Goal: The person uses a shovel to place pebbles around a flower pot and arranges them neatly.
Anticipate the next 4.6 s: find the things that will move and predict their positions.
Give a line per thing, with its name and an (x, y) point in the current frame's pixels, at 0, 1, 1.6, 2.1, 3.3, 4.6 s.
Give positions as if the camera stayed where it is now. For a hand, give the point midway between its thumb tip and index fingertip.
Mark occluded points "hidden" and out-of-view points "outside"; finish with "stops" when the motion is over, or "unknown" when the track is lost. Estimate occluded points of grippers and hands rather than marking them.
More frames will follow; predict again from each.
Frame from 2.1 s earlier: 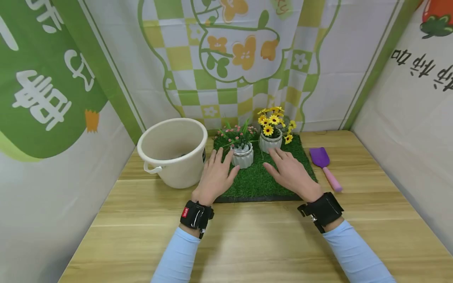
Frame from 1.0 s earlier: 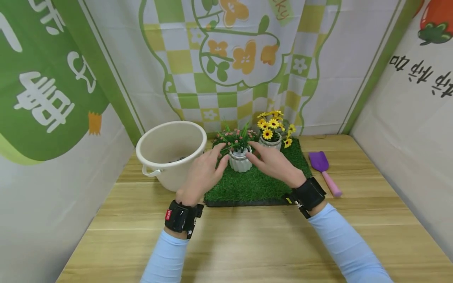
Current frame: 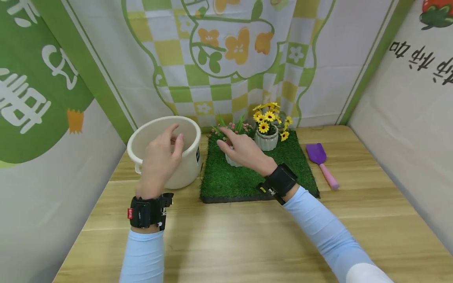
left hand: (176, 130) (135, 131) (126, 134) (118, 135) (129, 146) (126, 147)
right hand: (212, 136) (204, 129) (198, 129) (191, 128) (188, 135) (191, 134)

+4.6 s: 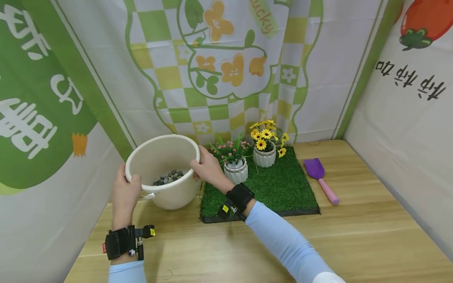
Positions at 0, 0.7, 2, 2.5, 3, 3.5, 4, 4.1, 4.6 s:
cream plastic bucket: (164, 171) (166, 175) (177, 194) (179, 197) stops
left hand: (127, 166) (127, 170) (135, 185) (137, 189) (139, 192) (139, 188) (136, 181) (135, 180) (133, 175)
right hand: (190, 152) (192, 154) (201, 172) (203, 177) (206, 181) (204, 185) (219, 180) (223, 180) (237, 176)

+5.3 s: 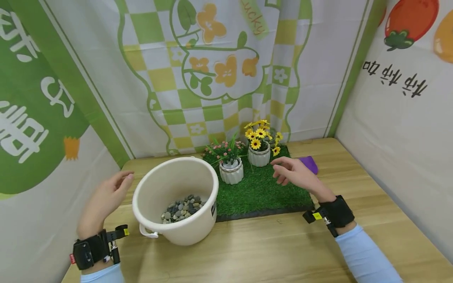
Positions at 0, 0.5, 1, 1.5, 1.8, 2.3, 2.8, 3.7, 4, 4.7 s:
left hand: (129, 172) (141, 174) stops
right hand: (265, 165) (285, 157) (299, 157) (307, 158) (310, 161) (308, 167) (304, 174) (306, 182) (308, 179) (310, 178)

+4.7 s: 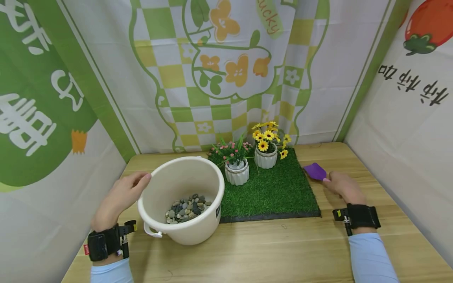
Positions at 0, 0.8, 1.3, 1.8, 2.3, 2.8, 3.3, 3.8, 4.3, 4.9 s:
purple shovel with pink handle: (324, 180) (327, 178) (327, 172) (322, 167) (322, 160) (318, 158) (305, 153) (293, 148) (282, 146) (267, 142)
right hand: (317, 183) (319, 181) (319, 174) (316, 167) (319, 162) (317, 159) (305, 153) (293, 148) (282, 144) (269, 140)

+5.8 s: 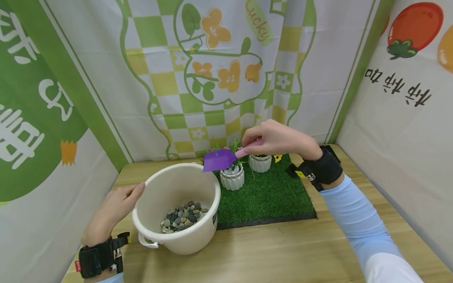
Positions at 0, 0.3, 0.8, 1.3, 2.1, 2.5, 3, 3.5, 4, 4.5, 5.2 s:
purple shovel with pink handle: (235, 156) (228, 160) (219, 171) (211, 182) (198, 191) (199, 196) (200, 203) (195, 203) (193, 204) (192, 204) (190, 204)
right hand: (238, 151) (231, 156) (220, 167) (209, 179) (195, 185) (197, 190) (197, 194) (191, 196) stops

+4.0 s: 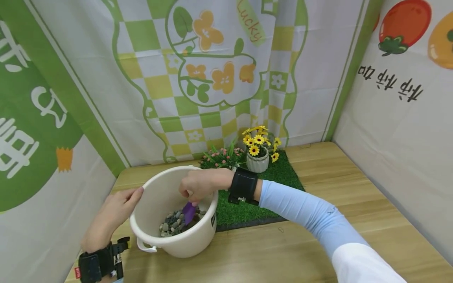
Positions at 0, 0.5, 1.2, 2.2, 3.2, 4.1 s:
purple shovel with pink handle: (191, 206) (190, 206) (188, 207) (185, 213) (180, 212) (179, 200)
scoop of gray pebbles: hidden hidden hidden hidden (162, 225) (155, 215)

